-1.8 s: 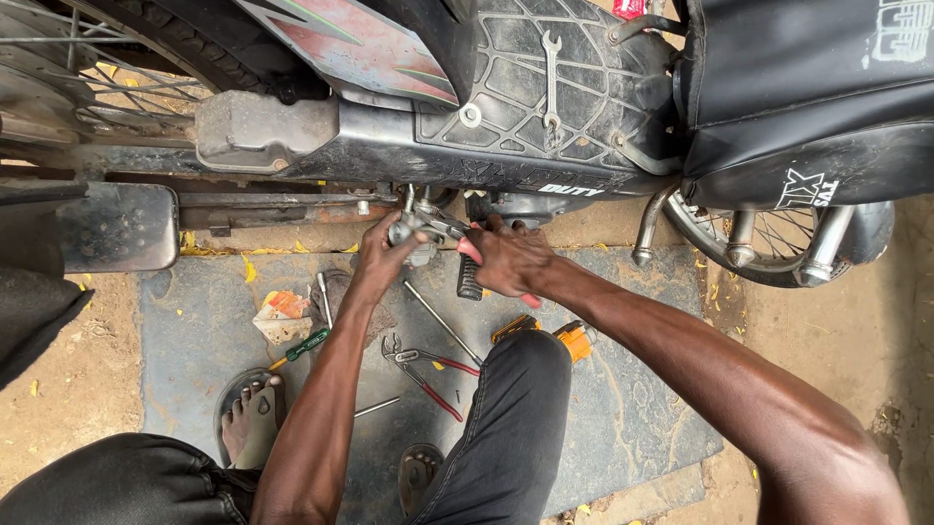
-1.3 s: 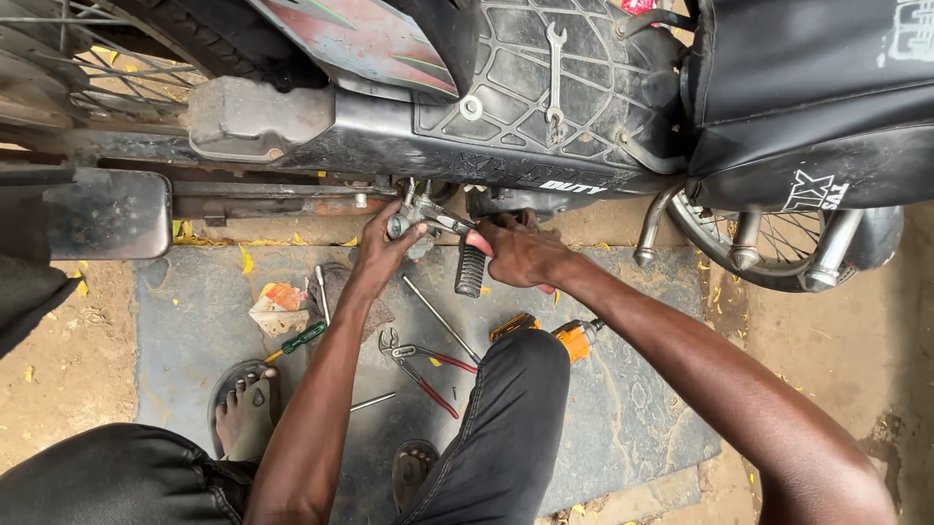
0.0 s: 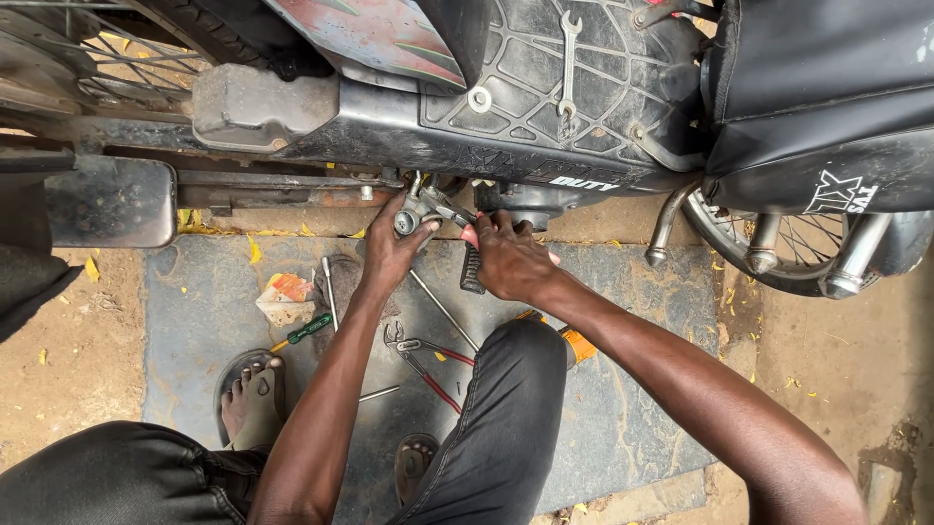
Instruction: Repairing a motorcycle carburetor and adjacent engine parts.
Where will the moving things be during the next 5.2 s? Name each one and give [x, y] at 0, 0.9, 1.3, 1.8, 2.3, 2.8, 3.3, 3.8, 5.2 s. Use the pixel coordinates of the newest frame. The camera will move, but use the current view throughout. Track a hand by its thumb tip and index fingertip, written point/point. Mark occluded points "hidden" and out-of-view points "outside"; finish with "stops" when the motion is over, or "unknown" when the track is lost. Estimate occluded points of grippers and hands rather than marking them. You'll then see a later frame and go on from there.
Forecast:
metal carburetor: [416, 217] [413, 216] [415, 217] [410, 214] [420, 217] [420, 215] [430, 228] [425, 238] [420, 249]
red-handled combination pliers: [471, 232] [460, 227] [458, 230] [455, 229] [458, 216] [454, 216] [456, 221] [509, 255] [456, 347]
left hand: [438, 227]/[413, 190] [433, 227]/[410, 189] [434, 228]/[416, 193] [431, 220]/[411, 188] [416, 202]/[408, 194] [405, 202]/[404, 193] [405, 199]/[415, 200] [421, 208]/[419, 201] [428, 219]/[438, 220]
right hand: [494, 266]/[484, 219] [482, 265]/[468, 211] [477, 266]/[470, 214] [466, 251]/[472, 199] [465, 237]/[471, 224] [466, 233]/[469, 197] [470, 231]/[472, 195] [507, 274]/[504, 249] [456, 385]/[460, 356]

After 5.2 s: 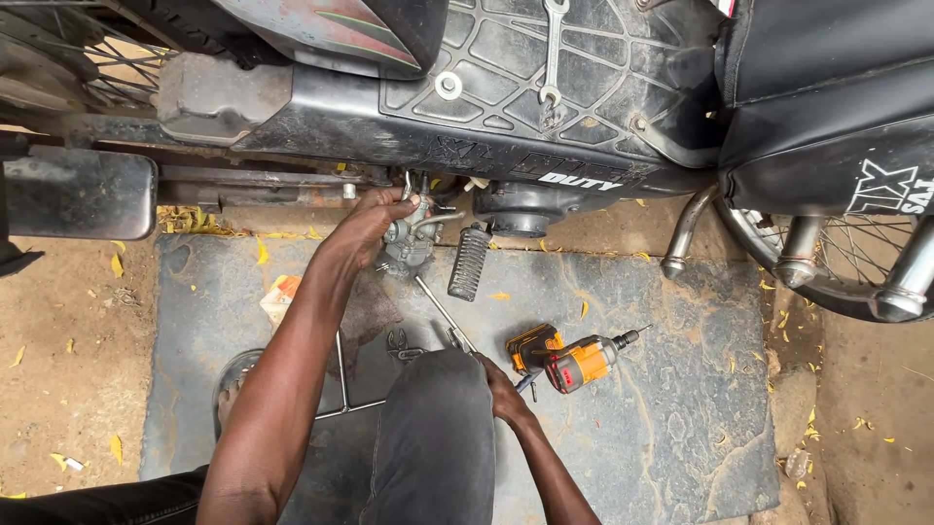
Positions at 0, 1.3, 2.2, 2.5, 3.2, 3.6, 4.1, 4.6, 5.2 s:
metal carburetor: [410, 233] [413, 217] [405, 217] [407, 220] [401, 217] [404, 215] [402, 213] [402, 212] [398, 232]
red-handled combination pliers: [461, 344] [427, 341] stops
left hand: [418, 201]/[429, 203] [412, 217]/[401, 199] [404, 211]/[399, 198] [399, 209]/[403, 198] [402, 210]/[393, 194] [395, 206]/[387, 189] [394, 208]/[389, 194] [401, 213]/[393, 197] [386, 219]/[384, 205]
right hand: [456, 382]/[465, 353] [415, 193]/[416, 203] [411, 194]/[419, 195] [419, 195]/[414, 192] [408, 190]/[412, 190] [416, 192]/[413, 191] [414, 191]/[418, 191] [410, 196]/[413, 197] [407, 205]/[399, 204]

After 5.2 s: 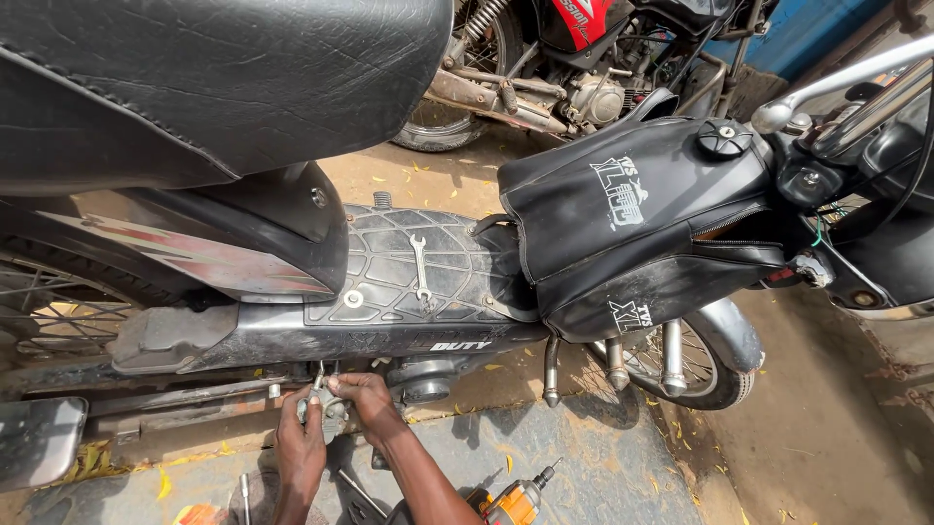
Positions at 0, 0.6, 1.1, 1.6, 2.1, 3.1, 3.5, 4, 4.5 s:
metal carburetor: [324, 407] [316, 404] [311, 405] [311, 406] [308, 434] [350, 394] [343, 396] [345, 399] [344, 404]
left hand: [311, 398]/[308, 389] [311, 400]/[306, 392] [310, 401]/[306, 393] [310, 401]/[302, 393] [306, 430]/[301, 418] [333, 389]/[330, 380] [331, 391]/[326, 381] [328, 391]/[326, 379] [324, 399]/[325, 384]
right hand: [328, 380]/[322, 383] [320, 381]/[327, 377] [317, 386]/[323, 383] [309, 384]/[337, 389] [319, 415]/[328, 403] [356, 368]/[346, 372] [341, 373]/[347, 377] [346, 373]/[340, 372] [348, 380]/[342, 378]

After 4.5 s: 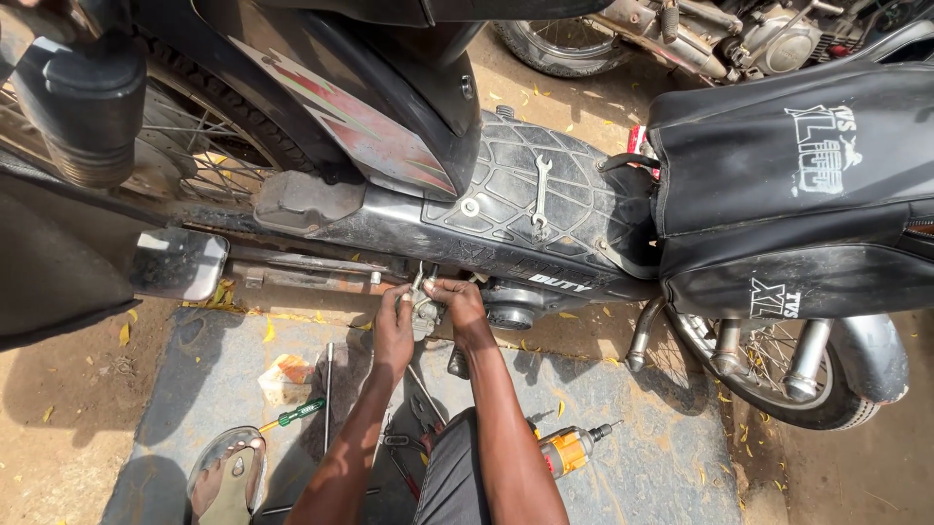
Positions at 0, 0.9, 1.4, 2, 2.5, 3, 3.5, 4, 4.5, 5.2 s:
metal carburetor: [422, 309] [410, 298] [413, 296] [426, 291] stops
right hand: [429, 288]/[423, 284] [412, 281]/[424, 293] [421, 277]/[434, 280] [436, 265]/[430, 259] [431, 268]/[432, 261] [435, 265]/[437, 258] [433, 268]/[440, 258] [431, 277]/[443, 255] [432, 277]/[450, 257] [429, 277]/[441, 261]

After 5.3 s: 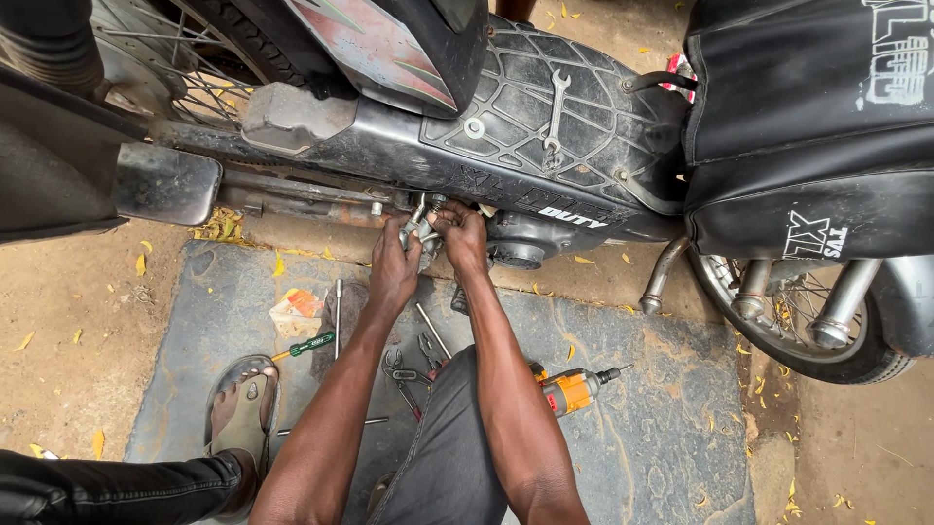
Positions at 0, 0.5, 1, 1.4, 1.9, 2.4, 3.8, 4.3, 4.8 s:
metal carburetor: [422, 238] [422, 234] [421, 236] [423, 238] [423, 238] [424, 237] [425, 256] stops
left hand: [414, 234]/[406, 220] [417, 235]/[406, 220] [413, 237]/[405, 222] [414, 238]/[410, 224] [413, 237]/[410, 226] [413, 238]/[411, 226] [428, 264]/[410, 245] [430, 271]/[416, 242] [439, 275]/[409, 238]
right hand: [429, 219]/[445, 203] [422, 222]/[430, 215] [432, 202]/[429, 211] [437, 199]/[433, 200] [442, 200]/[440, 198] [440, 200]/[440, 196] [454, 228]/[452, 213] [437, 232]/[433, 227] [421, 232]/[414, 234]

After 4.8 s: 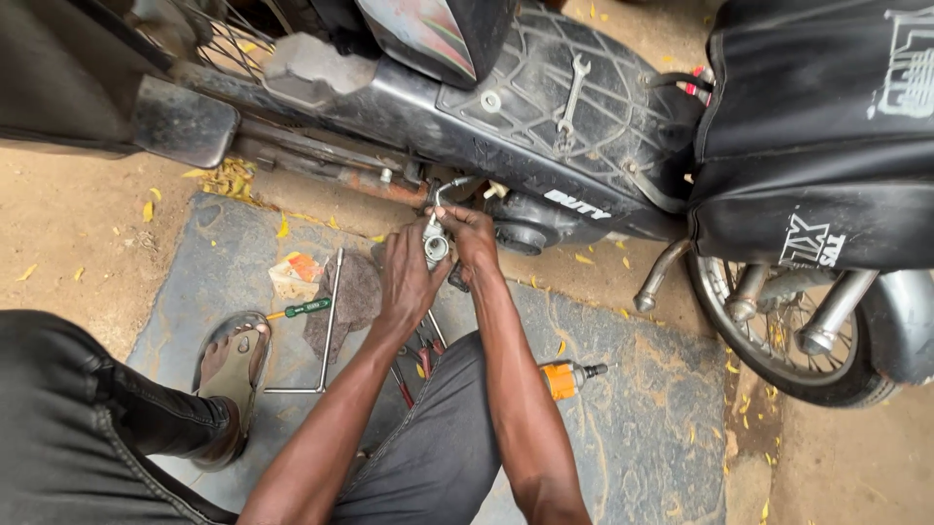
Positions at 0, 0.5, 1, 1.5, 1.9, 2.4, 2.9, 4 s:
metal carburetor: [435, 242] [436, 238] [436, 243] [442, 238] [430, 232] [415, 217] [416, 213] [425, 210]
left hand: [446, 259]/[422, 216] [447, 244]/[426, 217] [444, 258]/[423, 220] [447, 260]/[427, 216] [428, 217]/[409, 207] [424, 235]/[398, 203] [427, 234]/[403, 199] [436, 210]/[419, 177]
right hand: [435, 212]/[428, 213] [444, 210]/[435, 207] [443, 219]/[432, 212] [448, 215]/[434, 205] [441, 208]/[431, 201] [436, 219]/[431, 205] [433, 206]/[435, 201] [379, 351]/[385, 343]

